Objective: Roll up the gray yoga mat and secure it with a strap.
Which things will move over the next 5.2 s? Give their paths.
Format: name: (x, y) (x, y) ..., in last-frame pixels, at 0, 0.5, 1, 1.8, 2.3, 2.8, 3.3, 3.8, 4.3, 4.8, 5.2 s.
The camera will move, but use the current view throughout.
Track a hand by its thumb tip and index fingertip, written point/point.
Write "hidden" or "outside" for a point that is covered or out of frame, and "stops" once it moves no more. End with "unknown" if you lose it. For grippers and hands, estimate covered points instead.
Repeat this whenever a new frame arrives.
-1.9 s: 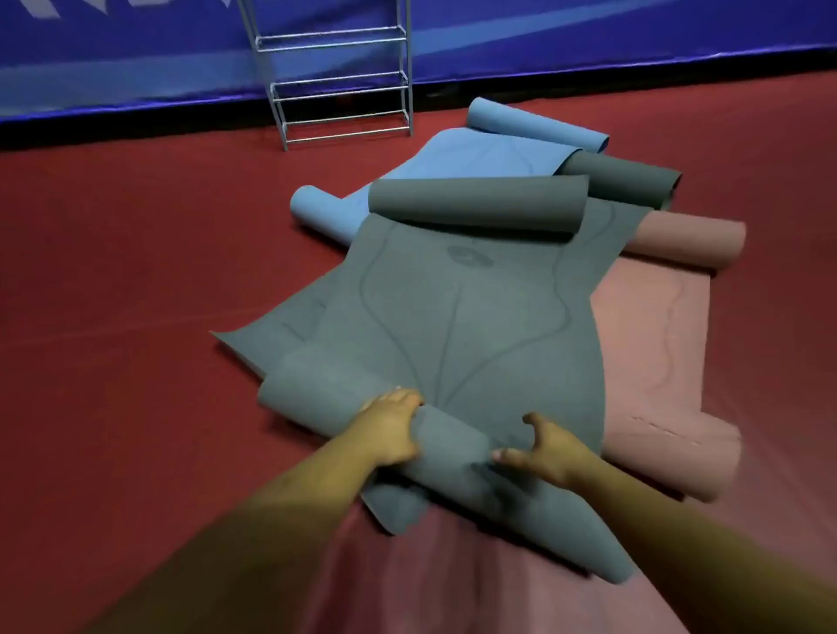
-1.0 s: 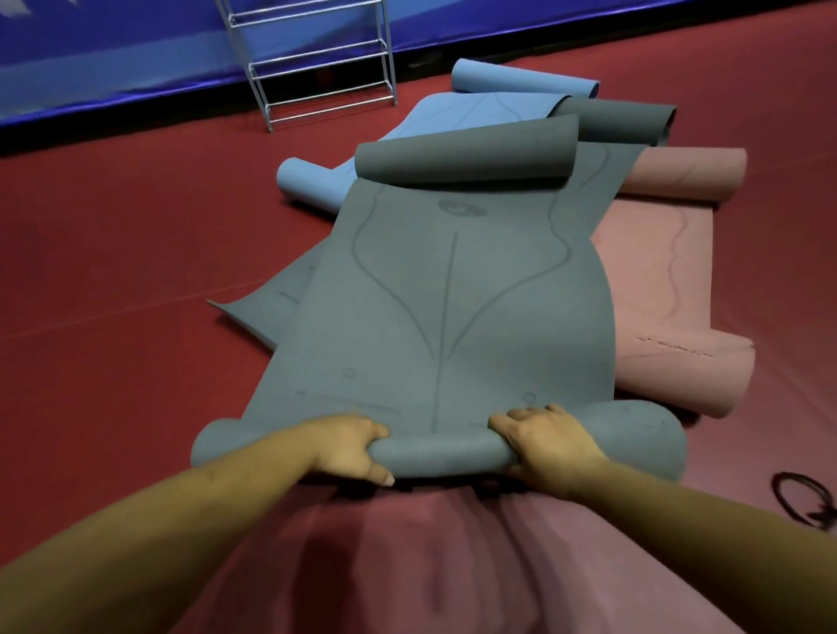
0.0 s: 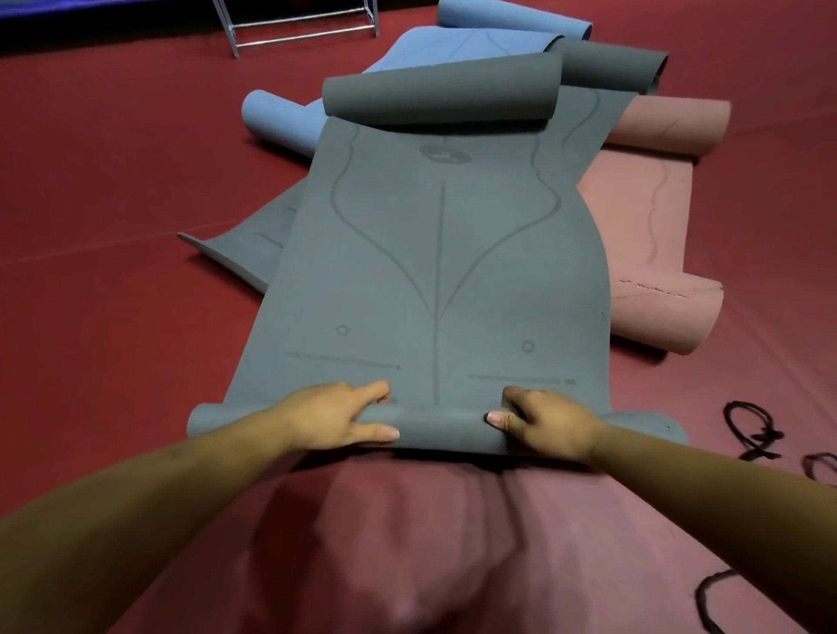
gray yoga mat: (441, 261) (443, 267) (443, 269) (437, 273) (429, 280) (428, 279) (422, 279) (422, 276) (408, 286) (391, 299) (379, 302)
left hand: (399, 431)/(380, 409) (387, 478)/(382, 432) (392, 466)/(375, 432) (366, 482)/(377, 437) (370, 501)/(386, 457) (366, 499)/(380, 420) (364, 467)/(385, 421) (375, 444)/(380, 402) (370, 479)/(375, 422) (356, 493)/(371, 417) (341, 501)/(357, 448)
right hand: (487, 413)/(522, 423) (482, 426)/(503, 431) (487, 472)/(502, 444) (492, 480)/(497, 439) (488, 487)/(478, 447) (483, 477)/(474, 446) (466, 469)/(468, 411) (468, 446)/(466, 379) (461, 469)/(456, 427) (454, 481)/(440, 435) (433, 489)/(422, 414)

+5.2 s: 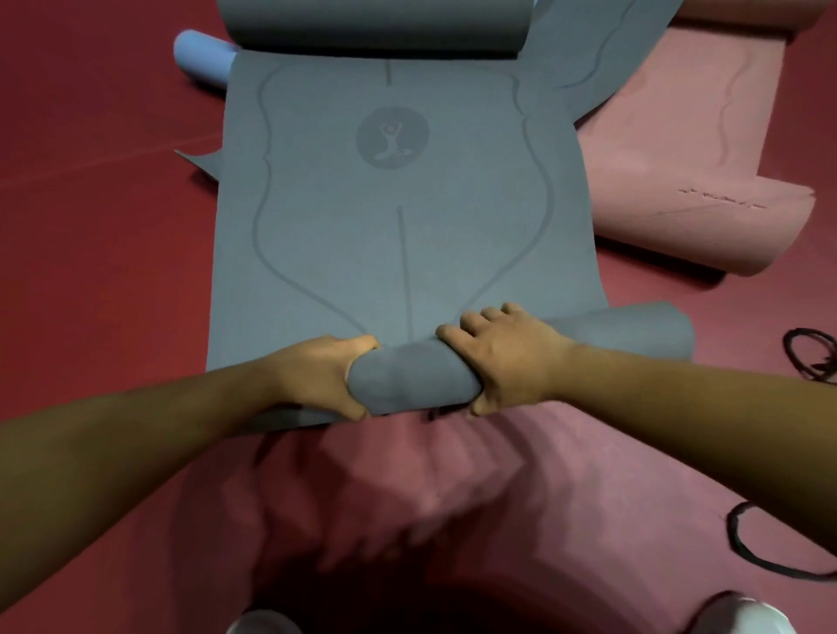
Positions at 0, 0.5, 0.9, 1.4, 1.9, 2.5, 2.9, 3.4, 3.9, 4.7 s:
gray yoga mat: (402, 209) (390, 218) (380, 224) (375, 229) (370, 242) (359, 243) (354, 251) (346, 254) (337, 271) (342, 312)
left hand: (365, 420)/(380, 369) (333, 430)/(339, 375) (347, 432)/(366, 382) (333, 430)/(360, 372) (353, 464)/(374, 371) (377, 459)/(381, 355) (353, 440)/(373, 366) (337, 462)/(353, 385) (329, 477)/(339, 381) (324, 517)/(329, 404)
right hand: (461, 410)/(449, 335) (447, 415)/(436, 374) (437, 422)/(435, 359) (429, 411)/(414, 341) (433, 434)/(413, 384) (434, 428)/(414, 377) (488, 407)/(440, 334) (461, 422)/(423, 377) (445, 440)/(414, 388) (416, 468)/(389, 421)

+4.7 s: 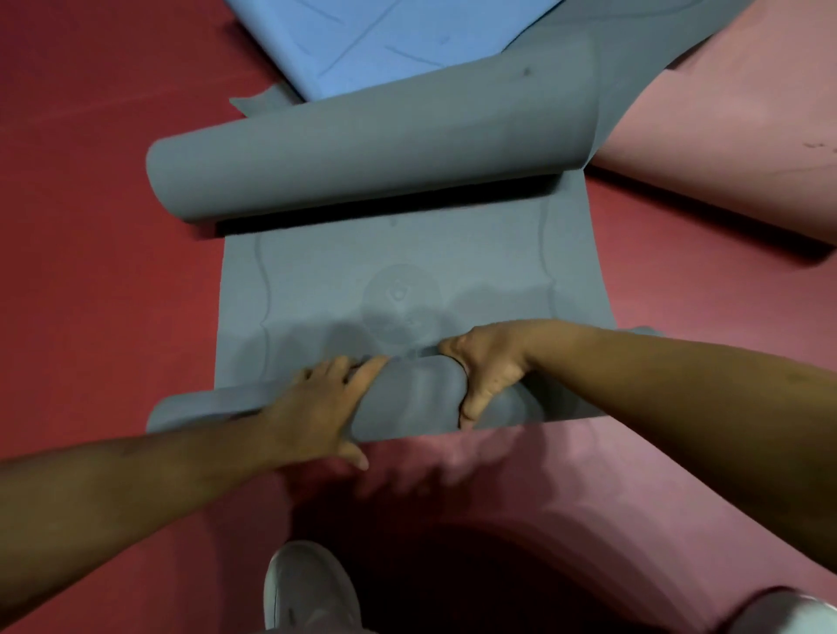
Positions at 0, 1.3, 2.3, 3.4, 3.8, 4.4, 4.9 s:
gray yoga mat: (399, 261) (401, 299) (413, 311) (410, 323) (401, 292) (412, 341) (408, 293)
left hand: (371, 464)/(379, 356) (357, 432)/(379, 364) (372, 437)/(404, 376) (361, 421)/(395, 355) (375, 412)/(373, 331) (363, 449)/(404, 373) (367, 406)/(370, 331)
right hand: (468, 427)/(440, 378) (443, 412)/(438, 362) (459, 430)/(443, 355) (465, 402)/(440, 329) (456, 373)/(438, 311) (461, 434)/(455, 360) (435, 344)/(445, 273)

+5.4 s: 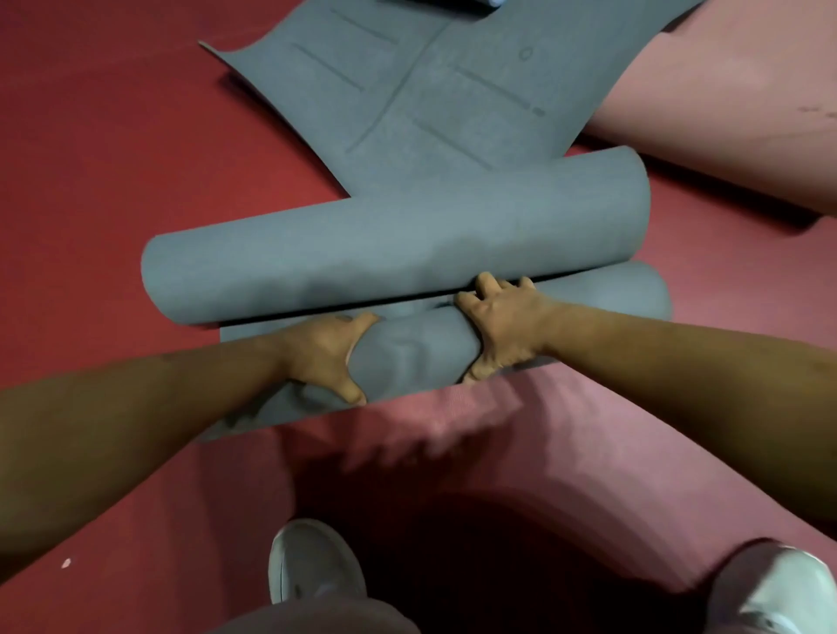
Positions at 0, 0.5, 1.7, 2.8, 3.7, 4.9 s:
gray yoga mat: (408, 298) (406, 270) (415, 289) (402, 254) (417, 265) (422, 303)
left hand: (363, 403)/(385, 327) (360, 365)/(355, 284) (367, 400)/(381, 309) (365, 373)/(365, 281) (373, 350)/(368, 292) (358, 402)/(379, 318)
right hand: (465, 389)/(464, 310) (451, 339)/(456, 263) (477, 376)/(442, 301) (440, 321)/(452, 255) (436, 266)/(444, 241) (445, 361)/(445, 297)

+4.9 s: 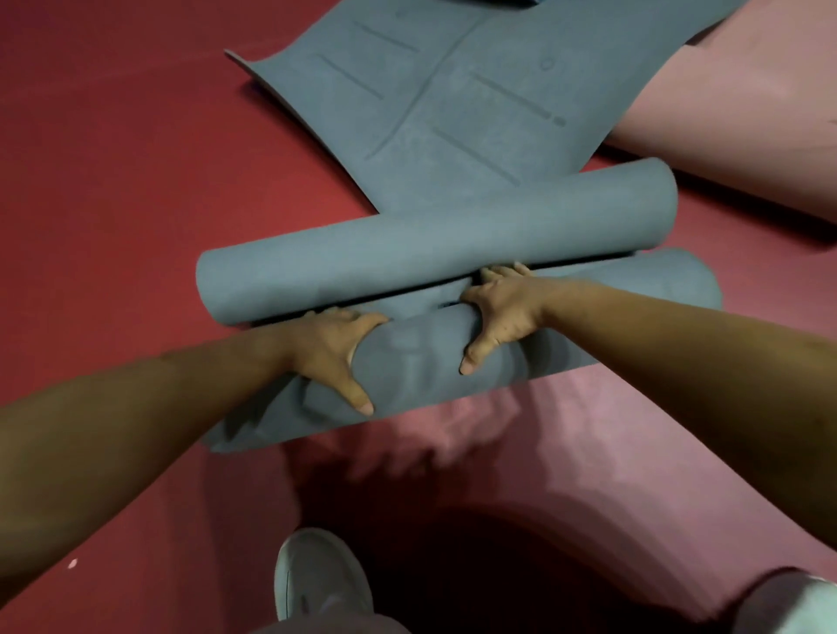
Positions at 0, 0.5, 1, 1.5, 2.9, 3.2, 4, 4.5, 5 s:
gray yoga mat: (438, 311) (428, 269) (434, 298) (436, 331) (446, 292) (435, 285) (438, 259) (438, 274) (452, 315)
left hand: (371, 410)/(394, 326) (349, 293)/(352, 257) (371, 401)/(386, 307) (377, 419)/(392, 315) (386, 371)/(391, 321) (371, 327)/(371, 283) (377, 335)/(360, 241) (362, 370)/(366, 259) (378, 392)/(393, 308)
right hand: (461, 371)/(460, 306) (426, 350)/(442, 263) (448, 372)/(443, 286) (455, 392)/(451, 324) (428, 303)/(456, 248) (410, 296)/(448, 269) (394, 310)/(419, 234) (395, 324)/(425, 258) (416, 341)/(444, 276)

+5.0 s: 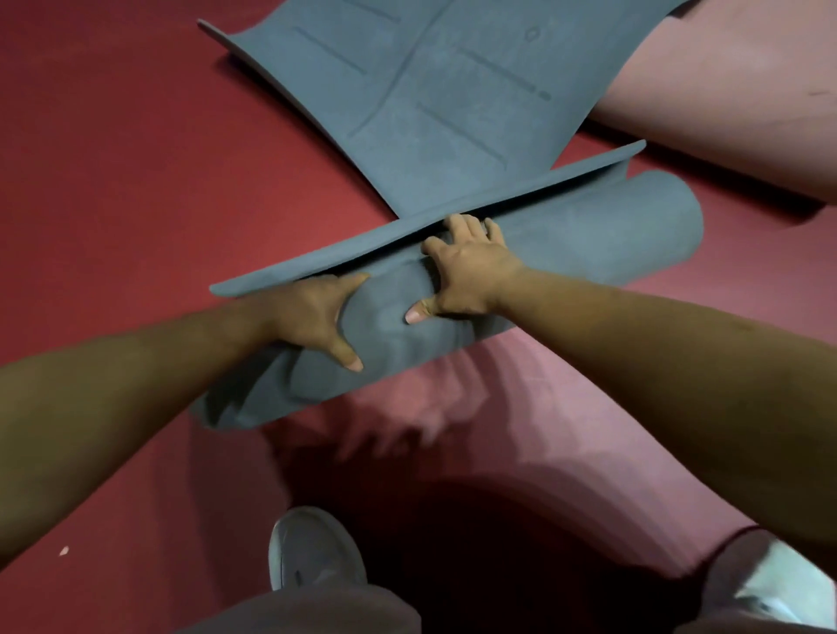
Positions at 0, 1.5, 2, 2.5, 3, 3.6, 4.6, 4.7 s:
gray yoga mat: (438, 294) (435, 274) (441, 291) (451, 301) (521, 189) hidden hidden hidden
left hand: (365, 371)/(379, 288) (388, 326)/(378, 234) (399, 378)/(391, 277) (439, 311)/(398, 277) (460, 228)/(445, 182) unknown
right hand: (402, 319)/(430, 255) (409, 318)/(437, 237) (507, 212)/(537, 257) (495, 224)/(490, 268) (551, 106)/(602, 157) unknown

